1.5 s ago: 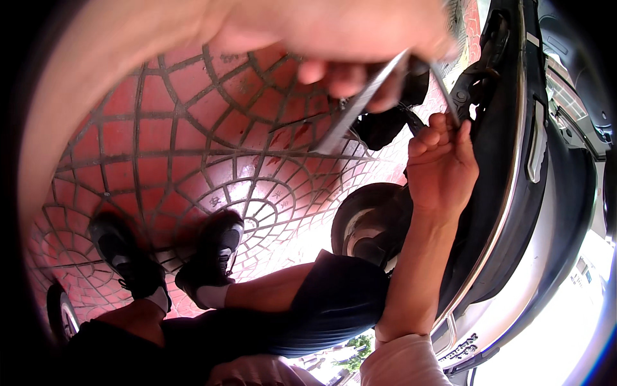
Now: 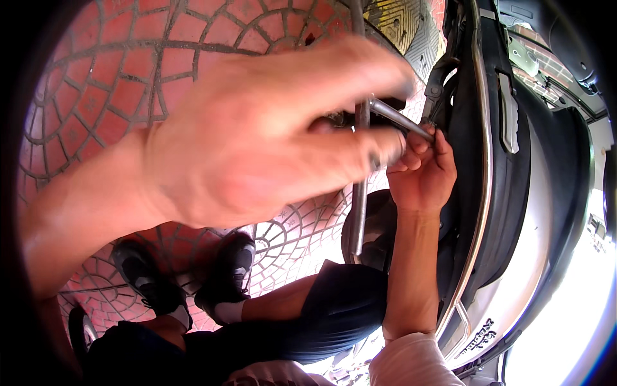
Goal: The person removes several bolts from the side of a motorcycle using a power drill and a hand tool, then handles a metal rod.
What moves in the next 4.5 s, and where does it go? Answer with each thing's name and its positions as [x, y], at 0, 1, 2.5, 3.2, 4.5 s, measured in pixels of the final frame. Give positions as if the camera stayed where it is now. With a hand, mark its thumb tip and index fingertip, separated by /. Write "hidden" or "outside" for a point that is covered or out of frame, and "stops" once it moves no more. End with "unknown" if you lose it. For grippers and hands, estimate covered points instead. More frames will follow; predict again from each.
metal T-handle socket wrench: [388, 112] [381, 138] [325, 200] [353, 176] [344, 135]
left hand: [357, 142]/[362, 112] [325, 141]/[357, 121] [288, 221]/[301, 215] [300, 190]/[299, 171] [291, 124]/[262, 112]
right hand: [441, 133]/[434, 130] [437, 139]/[425, 136] [410, 165]/[395, 169] [423, 150]/[410, 154] [432, 137]/[422, 131]

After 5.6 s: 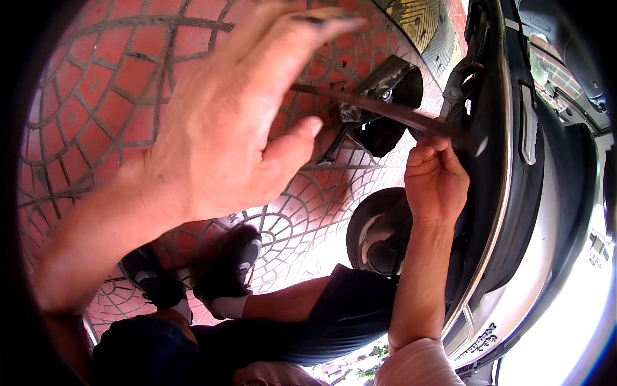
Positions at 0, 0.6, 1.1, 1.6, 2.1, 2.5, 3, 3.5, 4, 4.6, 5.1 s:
metal T-handle socket wrench: [395, 116] [399, 85] [390, 118] [378, 120] [392, 115] [432, 89] [488, 4] [440, 66] [405, 97] [305, 82] [357, 44]
left hand: [319, 116]/[333, 37] [348, 58]/[352, 43] [364, 80]/[364, 133] [312, 273]/[286, 271] [296, 90]/[308, 54] [389, 99]/[404, 83] [434, 93]/[436, 81] [406, 112]/[395, 91] [378, 87]/[360, 65] [396, 77]/[356, 73] [352, 17]/[302, 47]
right hand: [453, 138]/[444, 123] [458, 128]/[448, 125] [456, 155]/[444, 137] [452, 139]/[439, 129] [460, 134]/[448, 123] [438, 151]/[436, 140] [447, 163]/[450, 150] [463, 140]/[456, 130] [457, 130]/[449, 122] [455, 114]/[448, 103] [453, 114]/[449, 104]

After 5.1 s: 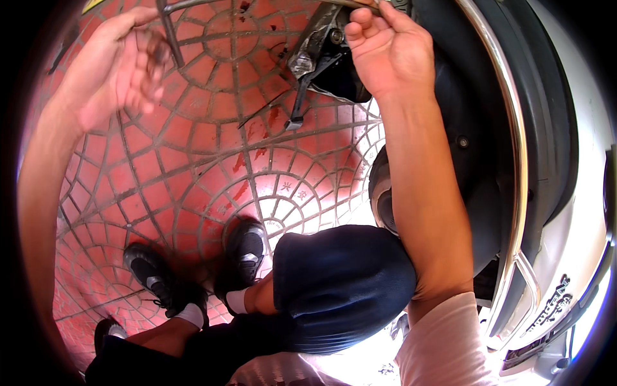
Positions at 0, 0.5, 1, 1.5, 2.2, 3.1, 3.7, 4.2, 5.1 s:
metal T-handle socket wrench: [198, 3] [208, 3] [169, 9] [161, 27] outside outside [260, 10] outside [279, 30]
left hand: outside/[163, 35] [156, 6]/[170, 82] outside/[207, 41] outside/[215, 1] outside/[210, 28] [186, 2]/[204, 28] outside/[178, 13] [210, 12]/[245, 13] outside/[269, 48]
right hand: [387, 4]/outside [387, 4]/outside outside outside [394, 1]/outside [408, 14]/[400, 11] [372, 11]/[349, 4] outside [385, 15]/[374, 11]

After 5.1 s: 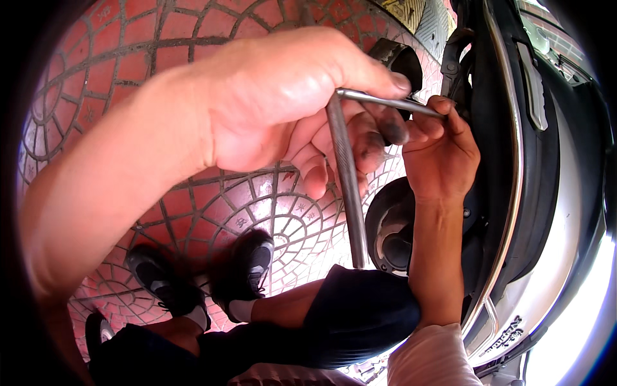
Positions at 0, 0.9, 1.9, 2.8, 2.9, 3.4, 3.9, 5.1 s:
metal T-handle socket wrench: [381, 100] [397, 65] [366, 54] [383, 59] [384, 68] [385, 59] [401, 67] [410, 50]
left hand: [404, 86]/[391, 140] [287, 28]/[282, 84] [293, 37]/[277, 45] [357, 63]/[350, 32] [362, 62]/[339, 21] [361, 57]/[349, 57] [384, 82]/[365, 102] [321, 21]/[316, 17]
right hand: [455, 111]/[451, 107] [445, 84]/[436, 79] [450, 88]/[446, 85] [449, 86]/[439, 79] [454, 94]/[443, 87] [458, 94]/[449, 85] [462, 96]/[454, 90] [450, 63]/[426, 43]

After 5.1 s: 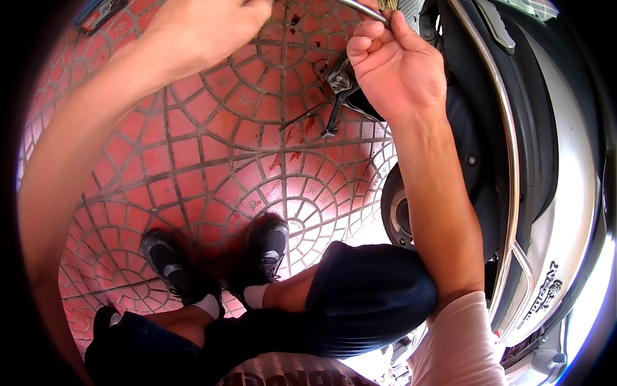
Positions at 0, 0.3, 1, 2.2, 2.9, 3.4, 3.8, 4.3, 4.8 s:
metal T-handle socket wrench: [357, 6] [349, 7] [355, 4] [358, 77] [302, 119] [299, 108] [285, 112] [288, 52] [349, 18]
left hand: outside outside/[349, 35] outside/[249, 18] [270, 40]/[269, 41] [209, 41]/[211, 40] unknown
right hand: [402, 13]/[374, 1] [406, 14]/[375, 2] [409, 18]/[389, 9] [401, 60]/[392, 57] [293, 103]/[293, 114] [285, 110]/[287, 118] [266, 130]/[266, 129] [275, 69]/[274, 75] [318, 32]/[310, 44]

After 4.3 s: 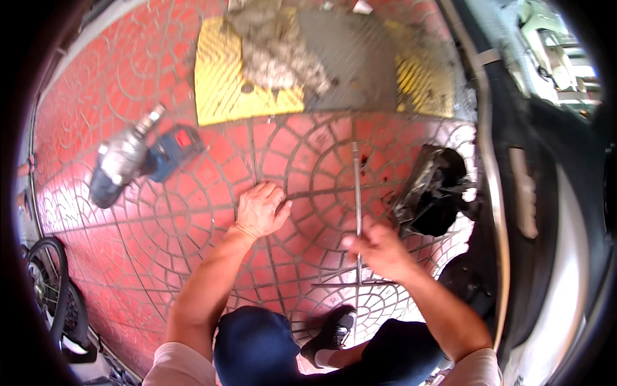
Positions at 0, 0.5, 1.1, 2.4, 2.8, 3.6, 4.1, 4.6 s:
metal T-handle socket wrench: [359, 217] [399, 226] [488, 170] [491, 155] [311, 201] [354, 220] [380, 231] [348, 247]
blue and silver cordless power drill: [143, 160] [143, 160] [143, 160] [154, 4] [148, 6] hidden hidden hidden
left hand: [288, 202]/[279, 201] [267, 201]/[258, 204] [226, 218]/[224, 202] outside outside outside unknown
right hand: [349, 238]/[349, 236] [374, 251]/[370, 250] [474, 191]/[448, 174] [501, 193]/[476, 194] [306, 206]/[305, 214] [351, 218]/[355, 204] [365, 238]/[377, 234] [338, 259]/[360, 268]

